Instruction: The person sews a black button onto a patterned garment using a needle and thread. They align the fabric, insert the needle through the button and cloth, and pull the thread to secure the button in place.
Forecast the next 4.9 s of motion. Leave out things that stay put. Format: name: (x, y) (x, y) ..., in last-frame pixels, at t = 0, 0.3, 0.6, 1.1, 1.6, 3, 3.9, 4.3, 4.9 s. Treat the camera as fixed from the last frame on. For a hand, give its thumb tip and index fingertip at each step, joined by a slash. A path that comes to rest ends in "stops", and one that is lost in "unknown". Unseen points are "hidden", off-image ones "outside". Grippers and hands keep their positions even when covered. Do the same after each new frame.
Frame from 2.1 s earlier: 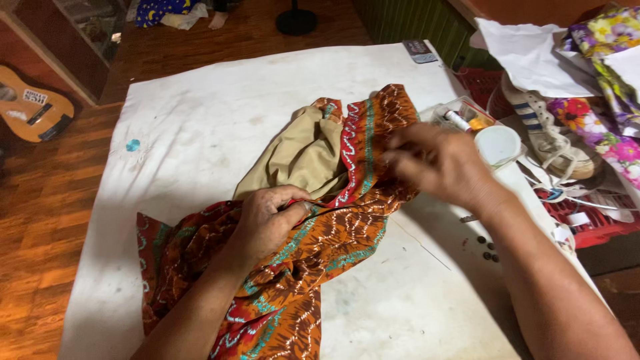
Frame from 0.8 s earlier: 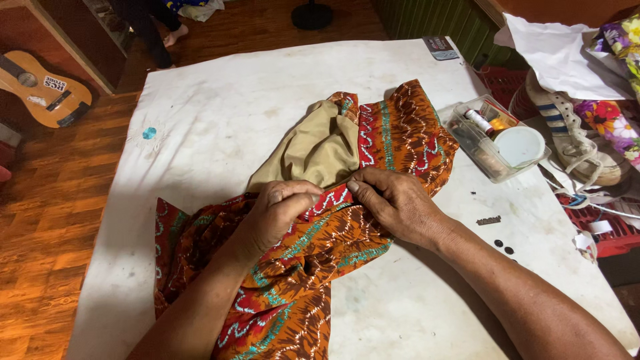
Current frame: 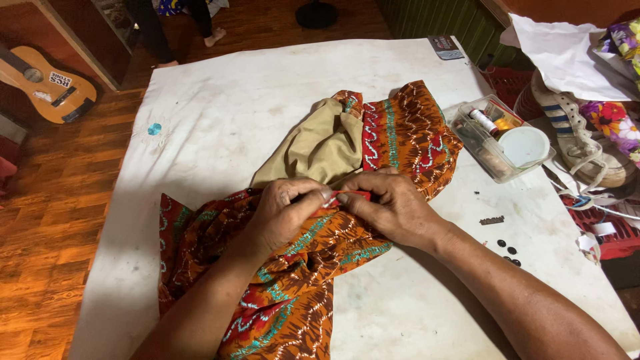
orange patterned garment: (318, 228) (319, 220) (319, 220) (318, 219) (318, 218) (317, 214) (319, 231) stops
left hand: (325, 194)/(330, 200) (312, 190)/(316, 176) (311, 193)/(310, 168) (298, 170)/(297, 153) (308, 173)/(306, 172) (305, 171)/(296, 164) (337, 205)/(334, 196) (337, 206)/(341, 200) (329, 205)/(339, 203)
right hand: (345, 200)/(341, 196) (368, 168)/(362, 179) (374, 165)/(369, 172) (378, 167)/(378, 155) (381, 164)/(375, 164) (373, 176)/(365, 184) (366, 188)/(359, 194) stops

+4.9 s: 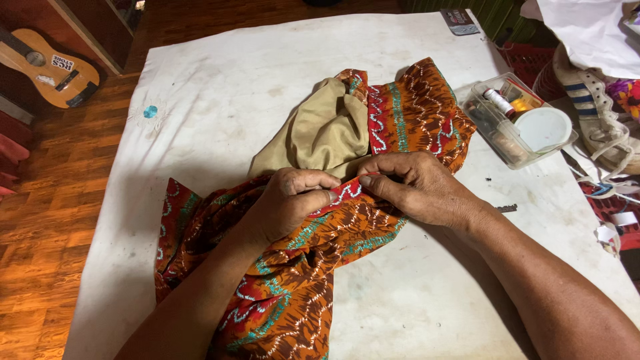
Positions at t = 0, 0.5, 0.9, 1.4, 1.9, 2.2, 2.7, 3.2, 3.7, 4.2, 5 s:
orange patterned garment: (320, 222) (319, 223) (328, 215) (338, 205) (340, 206) (340, 207) (340, 207) (340, 206) (341, 210) (336, 213) (325, 217)
small black button: hidden hidden hidden (532, 225) (532, 225) (532, 225) (532, 225) (532, 225) hidden hidden (343, 187)
right hand: (366, 181)/(359, 186) (362, 182)/(356, 181) (428, 128)/(423, 119) (540, 217)/(537, 200) (534, 237)/(530, 219) (528, 234)/(529, 219) (546, 223)/(540, 208) (540, 236)/(529, 213) (516, 242)/(511, 218) (507, 229)/(517, 216) (360, 181)/(355, 199)

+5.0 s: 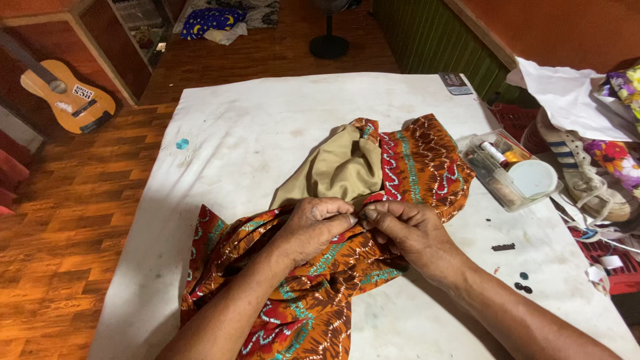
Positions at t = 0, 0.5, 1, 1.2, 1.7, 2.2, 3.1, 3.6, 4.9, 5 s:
small black button: (362, 216) (366, 215) (366, 215) (365, 215) hidden hidden hidden hidden (373, 210) (375, 211)
right hand: (373, 213)/(368, 228) (376, 211)/(366, 224) (377, 214)/(367, 225) (376, 214)/(366, 225) (371, 223)/(365, 219) (364, 225)/(365, 208) (364, 228)/(361, 218) (367, 224)/(361, 224) (379, 209)/(371, 222) (379, 209)/(371, 222)

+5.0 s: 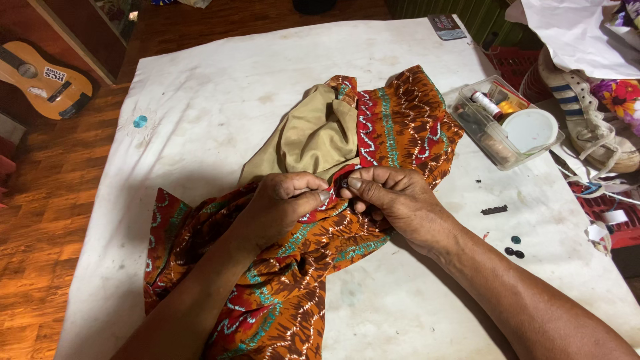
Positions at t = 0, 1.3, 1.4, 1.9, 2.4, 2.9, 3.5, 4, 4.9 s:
right hand: (354, 181)/(346, 196) (357, 182)/(349, 195) (357, 182)/(349, 195) (342, 193)/(337, 199) (341, 193)/(334, 198) (340, 193)/(335, 201) (340, 196)/(334, 198) (340, 195)/(329, 166) (343, 199)/(339, 193)

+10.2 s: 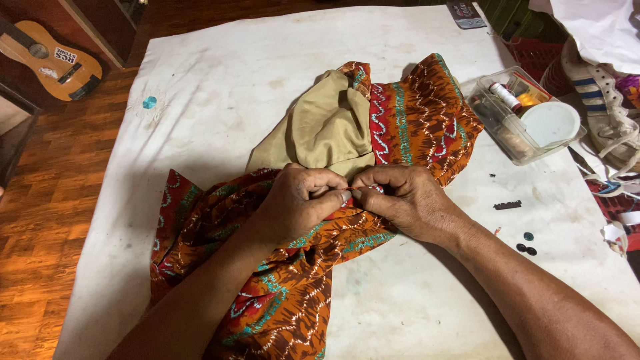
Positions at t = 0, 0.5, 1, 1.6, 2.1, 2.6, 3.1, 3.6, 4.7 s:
orange patterned garment: (326, 220) (328, 220) (333, 217) (345, 204) (350, 199) stops
left hand: (344, 197)/(344, 195) (349, 192)/(349, 187) (346, 184)/(346, 174) stops
right hand: (358, 195)/(353, 196) (360, 195)/(360, 182) (367, 190)/(367, 171) (444, 148)/(447, 119) (476, 237)/(455, 212) (471, 229)/(447, 209) (478, 210)/(472, 192) (482, 240)/(460, 212) (486, 231)/(461, 205)

